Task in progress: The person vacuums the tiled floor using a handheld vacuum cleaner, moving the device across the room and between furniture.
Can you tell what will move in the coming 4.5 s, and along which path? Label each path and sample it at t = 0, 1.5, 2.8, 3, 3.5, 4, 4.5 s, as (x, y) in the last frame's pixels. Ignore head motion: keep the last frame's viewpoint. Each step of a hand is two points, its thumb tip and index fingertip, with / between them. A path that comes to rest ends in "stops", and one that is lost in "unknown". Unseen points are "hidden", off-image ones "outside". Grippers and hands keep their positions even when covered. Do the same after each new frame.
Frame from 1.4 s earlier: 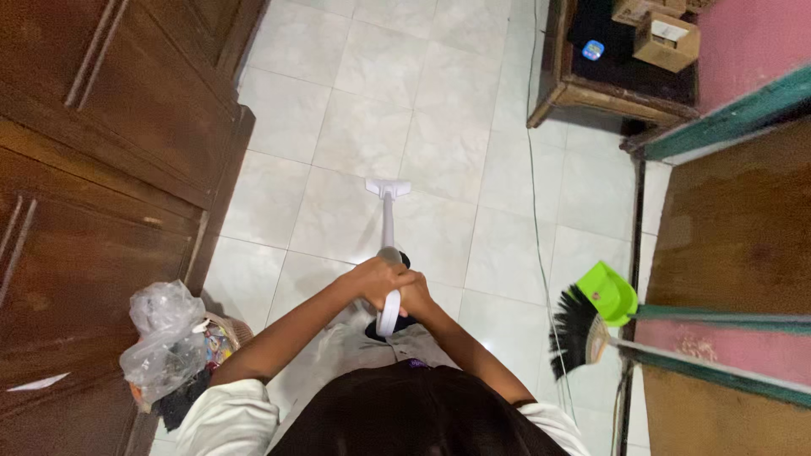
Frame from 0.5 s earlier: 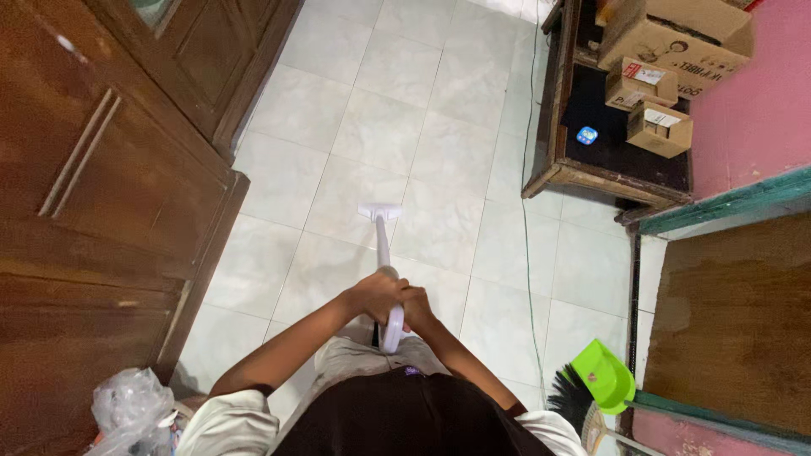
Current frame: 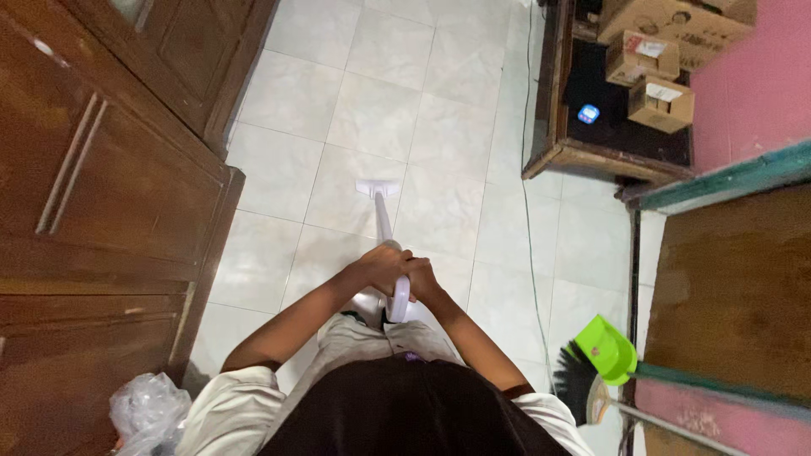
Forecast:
white stick vacuum cleaner: (388, 242) (376, 390) outside outside outside outside outside
left hand: (410, 304)/(425, 259) outside/(416, 426) outside outside outside outside outside
right hand: (394, 273)/(396, 269) (385, 416)/(389, 410) outside outside outside outside outside

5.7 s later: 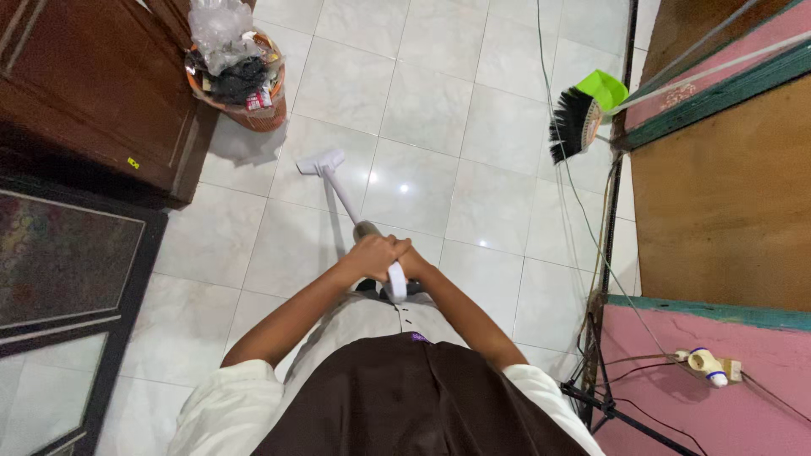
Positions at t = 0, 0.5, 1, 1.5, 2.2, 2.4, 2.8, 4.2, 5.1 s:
white stick vacuum cleaner: (362, 228) (395, 279) (384, 310) (343, 322) (294, 316) (270, 315) (263, 335) (202, 400) (215, 385)
left hand: (407, 282)/(410, 237) (439, 338)/(437, 287) (439, 358)/(427, 309) (411, 349)/(381, 306) (367, 314)/(326, 278) (337, 315)/(303, 278) (335, 333)/(295, 295) (265, 433)/(223, 403) (268, 414)/(262, 406)
right hand: (379, 267)/(376, 256) (407, 311)/(406, 300) (409, 346)/(397, 327) (380, 341)/(370, 331) (342, 312)/(331, 309) (322, 316)/(306, 312) (316, 330)/(304, 326) (253, 433)/(244, 423) (250, 417)/(248, 405)

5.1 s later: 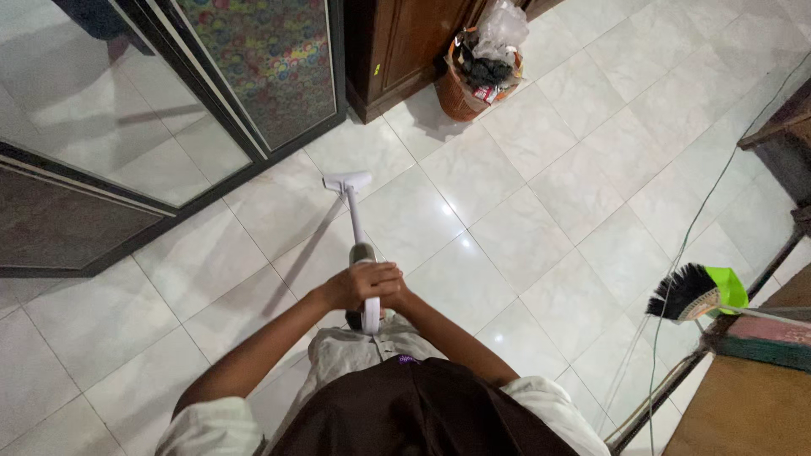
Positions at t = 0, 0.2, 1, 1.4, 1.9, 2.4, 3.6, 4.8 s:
white stick vacuum cleaner: (361, 251) (371, 234) (445, 210) (502, 213) (539, 217) (566, 197) (599, 134) (676, 140)
left hand: (390, 299)/(400, 289) (396, 294)/(407, 273) (467, 262)/(482, 244) (514, 267)/(537, 251) (541, 261)/(571, 247) (565, 240)/(587, 230) (608, 172)/(629, 161) (671, 172)/(695, 169)
right hand: (351, 295)/(354, 286) (365, 273)/(368, 264) (430, 252)/(435, 236) (472, 250)/(472, 234) (504, 240)/(506, 230) (534, 221)/(540, 212) (572, 157)/(577, 144) (655, 155)/(653, 156)

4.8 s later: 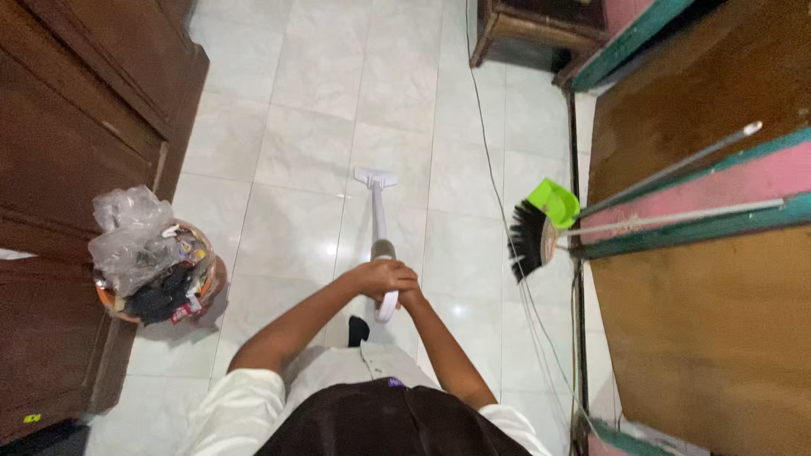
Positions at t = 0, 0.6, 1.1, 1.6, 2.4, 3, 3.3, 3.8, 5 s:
white stick vacuum cleaner: (381, 246) (384, 298) (374, 401) (421, 433) outside outside outside outside outside
left hand: (396, 308)/(414, 286) (375, 361)/(402, 352) outside outside outside outside outside outside outside
right hand: (380, 265)/(383, 255) (366, 327)/(367, 329) (336, 405)/(342, 401) (382, 434)/(388, 433) outside outside outside outside outside

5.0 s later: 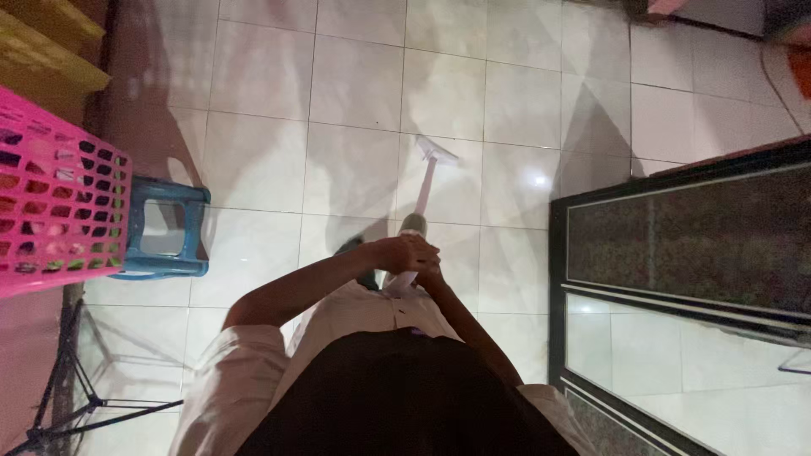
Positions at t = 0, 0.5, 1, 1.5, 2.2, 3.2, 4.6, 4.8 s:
white stick vacuum cleaner: (414, 222) (436, 155) (448, 121) (493, 86) (561, 68) (515, 107) (505, 263) (493, 272)
left hand: (405, 270)/(435, 272) (441, 206)/(465, 191) (431, 147)/(464, 146) (473, 111)/(501, 110) (534, 86)/(561, 89) (473, 90)/(497, 106) (461, 248)/(476, 274) (455, 250)/(470, 278)
right hand: (392, 263)/(395, 256) (419, 194)/(424, 190) (416, 153)/(421, 151) (455, 112)/(460, 113) (517, 86)/(521, 90) (470, 110)/(473, 117) (471, 250)/(474, 260) (455, 256)/(456, 265)

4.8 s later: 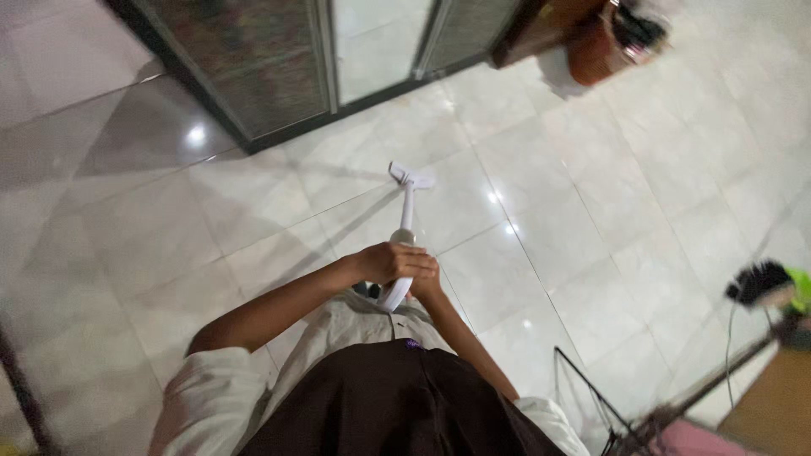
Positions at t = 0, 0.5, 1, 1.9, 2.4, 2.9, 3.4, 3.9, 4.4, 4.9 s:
white stick vacuum cleaner: (403, 236) (459, 212) (502, 194) (567, 196) (618, 205) (646, 208) (693, 203) (726, 192) (763, 191) (795, 198)
left hand: (413, 296)/(434, 273) (446, 265)/(476, 249) (481, 231)/(512, 225) (543, 224)/(573, 223) (605, 230)/(635, 229) (633, 228)/(665, 229) (670, 230)/(696, 233) (718, 217)/(750, 219) (738, 220)/(775, 225) (787, 228)/outside
right hand: (398, 268)/(406, 262) (437, 237)/(445, 239) (463, 217)/(472, 216) (527, 214)/(531, 218) (577, 223)/(583, 226) (598, 221)/(604, 225) (654, 216)/(662, 218) (681, 208)/(688, 209) (720, 204)/(747, 197) (750, 216)/(766, 206)

